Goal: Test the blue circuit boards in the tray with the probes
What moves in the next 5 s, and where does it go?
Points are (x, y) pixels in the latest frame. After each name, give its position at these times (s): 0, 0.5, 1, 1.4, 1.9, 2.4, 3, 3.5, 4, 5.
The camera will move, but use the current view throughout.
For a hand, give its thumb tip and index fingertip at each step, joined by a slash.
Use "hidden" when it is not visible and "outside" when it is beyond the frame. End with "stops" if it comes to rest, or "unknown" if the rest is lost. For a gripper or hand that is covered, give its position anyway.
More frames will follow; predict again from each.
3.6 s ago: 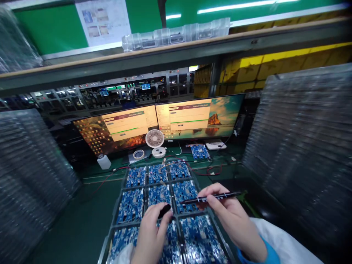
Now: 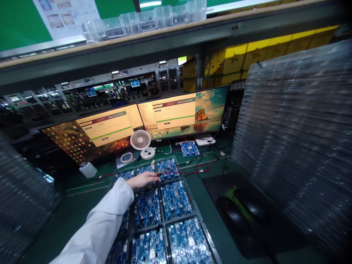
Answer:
black marker pen: hidden hidden hidden (206, 191) (211, 184) (218, 182) (212, 184) (211, 181) (209, 181) (207, 184)
yellow probe cable: (165, 172) (162, 173) (172, 183) (180, 203) (183, 197) (188, 179) (181, 180) (180, 169) (181, 164) (182, 166)
red and black power cable: (179, 172) (175, 173) (182, 181) (181, 180) (169, 151) (174, 155) (174, 155) (174, 155) (174, 155) (165, 145)
left hand: (157, 181)/(159, 182) (151, 173)/(152, 177) (166, 188)/(166, 193) (165, 208)/(174, 205) (160, 163)/(159, 151) (180, 192)/(180, 184) (167, 179)/(168, 180) (170, 169)/(172, 168) (169, 168)/(171, 165) (151, 157)/(151, 159)

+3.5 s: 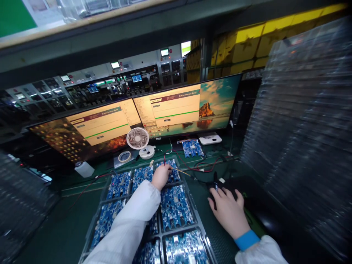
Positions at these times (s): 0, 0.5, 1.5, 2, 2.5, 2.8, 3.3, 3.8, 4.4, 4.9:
black marker pen: (216, 187) (213, 187) (211, 191) (210, 194) (221, 192) (239, 200) (231, 197) (223, 198) (220, 198) (217, 199)
red and black power cable: (165, 158) (165, 158) (159, 150) (181, 130) (210, 153) (250, 182) (173, 137) (163, 142) stops
left hand: (170, 171)/(172, 169) (169, 169)/(171, 166) (148, 158)/(148, 161) (168, 126)/(170, 126) (203, 157)/(205, 160) (229, 176)/(233, 182) (162, 137)/(167, 137) (157, 162)/(157, 161) (156, 162)/(157, 161) (156, 165)/(158, 160)
right hand: (213, 196)/(210, 190) (211, 197)/(208, 193) (209, 198)/(205, 195) (208, 200)/(202, 194) (216, 196)/(213, 192) (225, 193)/(232, 191) (220, 197)/(221, 197) (215, 200)/(213, 200) (214, 201)/(212, 201) (211, 202)/(209, 203)

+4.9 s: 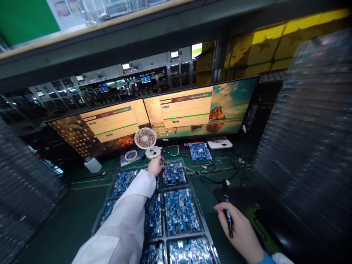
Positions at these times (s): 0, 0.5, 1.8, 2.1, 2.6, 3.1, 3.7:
black marker pen: (227, 208) (220, 218) (145, 193) (140, 174) (136, 175) (137, 175) (102, 208)
black marker cap: hidden hidden (73, 259) (74, 233) (83, 227) (82, 227) (83, 231)
red and black power cable: (171, 147) (166, 151) (162, 152) stops
left hand: (162, 167)/(164, 161) (158, 172)/(156, 159) (64, 258)/outside (85, 227)/(84, 232) (90, 224)/(91, 227) (90, 223)/(92, 227) (84, 230)/(93, 223)
right hand: (220, 210)/(218, 211) (214, 216)/(206, 203) (147, 177)/(148, 189) (132, 173)/(137, 173) (130, 174)/(132, 175) (130, 174)/(133, 176) (86, 213)/(101, 211)

